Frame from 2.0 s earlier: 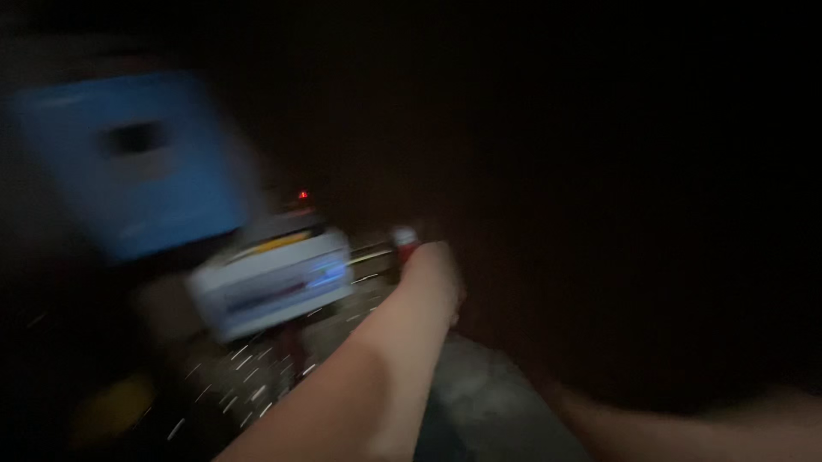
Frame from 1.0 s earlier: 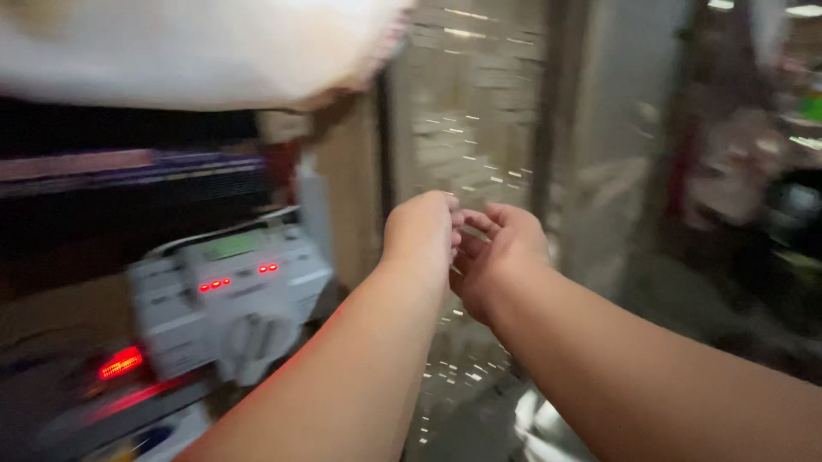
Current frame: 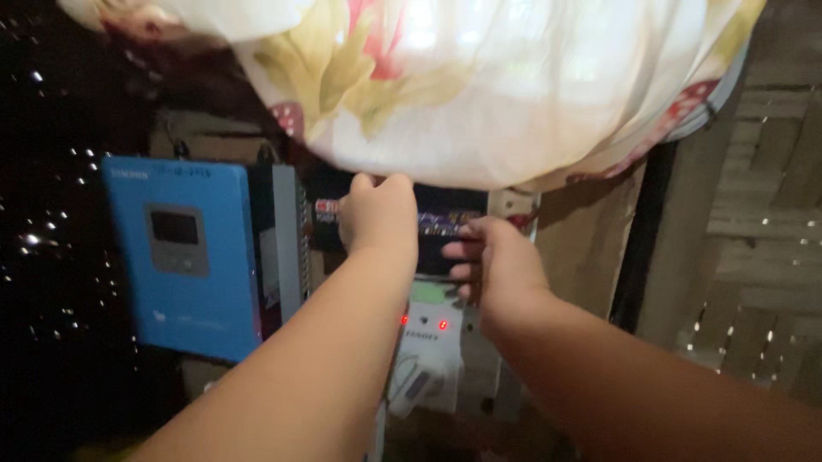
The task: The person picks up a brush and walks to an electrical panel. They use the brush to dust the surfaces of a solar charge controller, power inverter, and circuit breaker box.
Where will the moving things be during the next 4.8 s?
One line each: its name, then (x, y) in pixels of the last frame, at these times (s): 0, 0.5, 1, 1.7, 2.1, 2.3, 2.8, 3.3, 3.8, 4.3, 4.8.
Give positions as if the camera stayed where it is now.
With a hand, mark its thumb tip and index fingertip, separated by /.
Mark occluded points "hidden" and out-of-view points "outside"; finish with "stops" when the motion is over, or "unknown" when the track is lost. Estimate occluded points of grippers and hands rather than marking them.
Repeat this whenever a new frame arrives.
floral curtain: (475, 87) (475, 87) (435, 14) (417, 15) (415, 32) (423, 38) (412, 32) (412, 26) (409, 25) (517, 170) (517, 170)
left hand: (396, 183)/(386, 183) (340, 199)/(336, 204) (378, 153)/(360, 124) (388, 171)/(393, 152) (386, 173)/(398, 165) (386, 166)/(395, 161) (397, 173)/(392, 159) (394, 178)/(385, 150) (419, 200)/(388, 120) (261, 296)/(258, 280) (169, 455)/(184, 453)
right hand: (474, 223)/(463, 235) (408, 188)/(390, 197) (499, 81)/(490, 83) (521, 110)/(509, 115) (481, 147)/(471, 160) (480, 138)/(469, 154) (511, 62)/(498, 82) (554, 25)/(524, 59) (545, 67)/(524, 93) (377, 347)/(372, 346) outside

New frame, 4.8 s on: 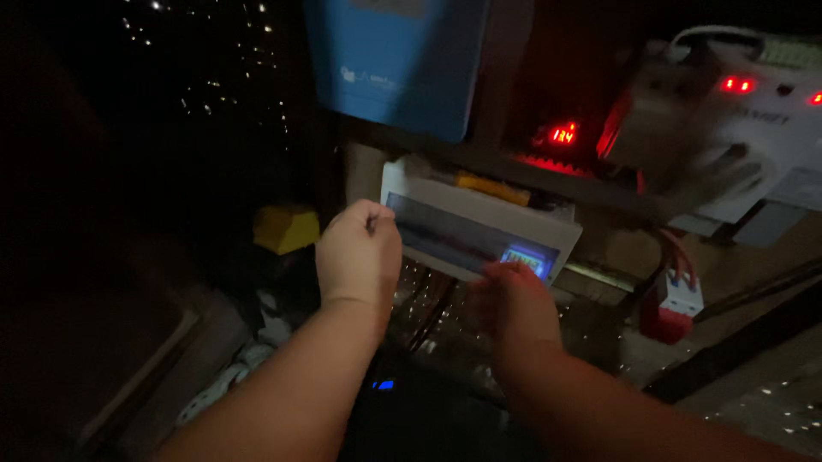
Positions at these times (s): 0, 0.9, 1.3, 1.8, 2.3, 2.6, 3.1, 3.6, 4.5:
yellow and blue paintbrush: (495, 190) (520, 204) (517, 203) (542, 183) (758, 136) (637, 31) outside outside outside
left hand: (384, 221)/(392, 222) (514, 201)/(508, 194) (511, 194)/(501, 181) (522, 197)/(536, 182) (725, 149)/(783, 107) (579, 32)/outside outside outside outside
right hand: (495, 274)/(490, 266) (614, 169)/(589, 185) (615, 184)/(591, 202) (624, 204)/(595, 220) (805, 87)/(697, 146) outside/(661, 16) outside outside outside

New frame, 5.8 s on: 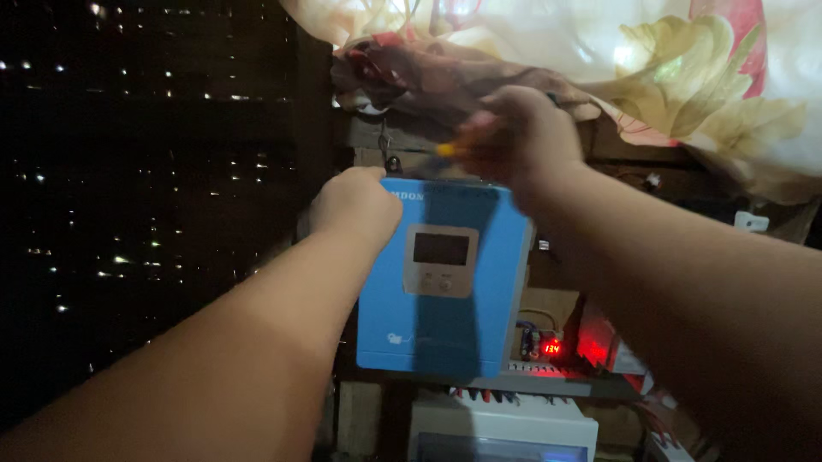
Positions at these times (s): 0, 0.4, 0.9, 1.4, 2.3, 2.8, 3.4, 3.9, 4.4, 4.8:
yellow and blue paintbrush: (462, 146) (456, 152) (541, 199) (546, 249) (387, 349) (538, 276) (578, 274) (565, 350) (567, 242) (483, 278)
left hand: (376, 200)/(381, 170) (373, 201)/(375, 169) (375, 213)/(370, 164) (366, 258)/(367, 230) (328, 301)/(338, 297) (385, 294)/(400, 292) (459, 297)/(472, 303) (454, 303)/(466, 308) (401, 267)/(409, 274) (378, 266)/(389, 276)
right hand: (490, 105)/(479, 118) (488, 118)/(471, 128) (563, 220)/(546, 207) (531, 309)/(534, 277) (382, 381)/(378, 346) (540, 302)/(534, 296) (604, 273)/(599, 267) (586, 305)/(572, 306) (553, 280)/(559, 255) (473, 326)/(479, 281)

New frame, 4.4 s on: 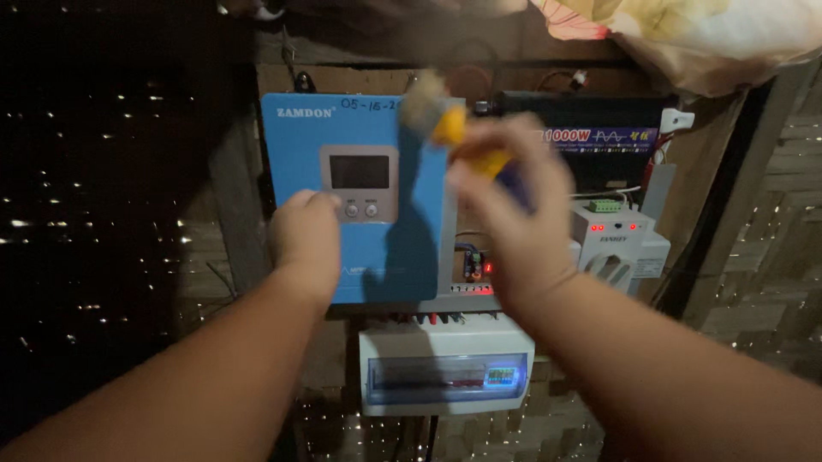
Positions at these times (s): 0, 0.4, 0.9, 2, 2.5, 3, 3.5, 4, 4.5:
yellow and blue paintbrush: (467, 144) (385, 194) (315, 128) (402, 145) (417, 52) (424, 23) (411, 33) (348, 36) (311, 53)
left hand: (323, 199)/(335, 207) (297, 200)/(312, 211) (251, 203)/(267, 219) (276, 205)/(290, 209) (352, 154)/(324, 87) (312, 143)/(303, 104) (305, 123)/(300, 91) (310, 121)/(302, 97) (300, 125)/(300, 97)
right hand: (454, 187)/(463, 160) (378, 247)/(380, 197) (307, 199)/(296, 152) (393, 195)/(394, 158) (429, 47)/(415, 27) (412, 16)/(418, 16) (393, 47)/(392, 45) (348, 30)/(340, 39) (339, 41)/(334, 34)

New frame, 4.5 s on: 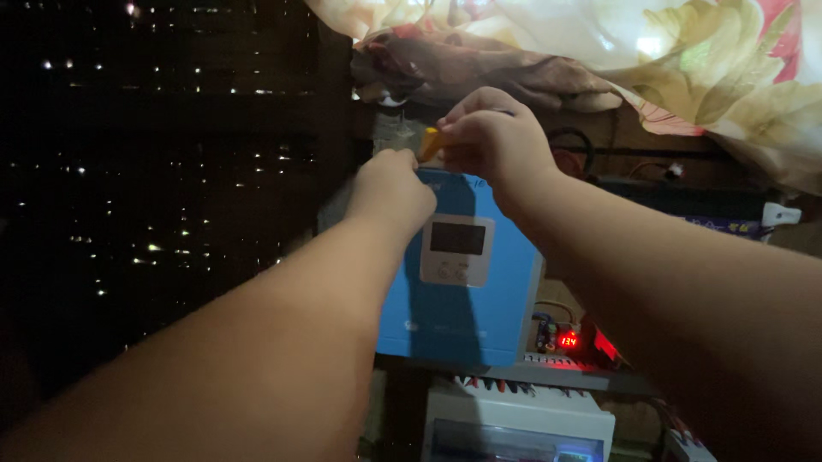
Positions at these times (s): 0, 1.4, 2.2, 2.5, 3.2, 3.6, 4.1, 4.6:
yellow and blue paintbrush: (439, 137) (560, 404) (499, 409) (631, 423) (603, 418) (569, 416) (491, 424) (595, 428)
left hand: (414, 192)/(415, 167) (429, 355)/(421, 340) (419, 413)/(419, 411) (437, 426)/(441, 416) (460, 427)/(445, 375) (445, 435)/(438, 380) (451, 455)/(429, 390) (433, 450)/(428, 398)
right hand: (465, 130)/(461, 124) (546, 443)/(550, 403) (498, 446)/(497, 418) (617, 433)/(630, 418) (577, 437)/(594, 416) (547, 441)/(561, 418) outside/(488, 446) (607, 449)/(607, 431)

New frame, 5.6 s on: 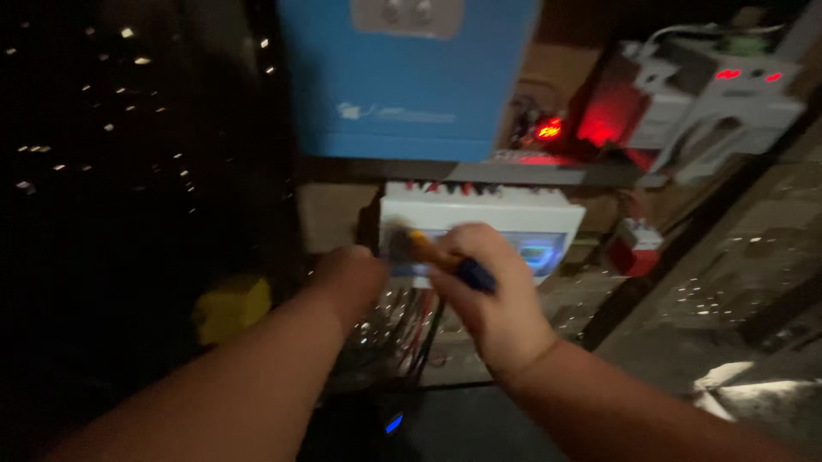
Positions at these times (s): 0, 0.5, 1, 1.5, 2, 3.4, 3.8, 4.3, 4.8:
yellow and blue paintbrush: (434, 253) (444, 267) (448, 291) (614, 282) (518, 284) (470, 327) (457, 315) (426, 277) (410, 260)
left hand: (384, 256)/(370, 256) (426, 221)/(450, 239) (429, 257)/(443, 278) (427, 252)/(428, 269) (383, 248)/(382, 260) (393, 258)/(389, 257) (405, 251)/(399, 248) (339, 248)/(341, 244) (337, 265)/(342, 270)
right hand: (435, 271)/(440, 257) (438, 309)/(438, 287) (464, 296)/(441, 294) (590, 292)/(582, 297) (532, 307)/(522, 284) (474, 330)/(464, 352) (465, 327)/(453, 322) (428, 332)/(429, 292) (415, 332)/(410, 301)

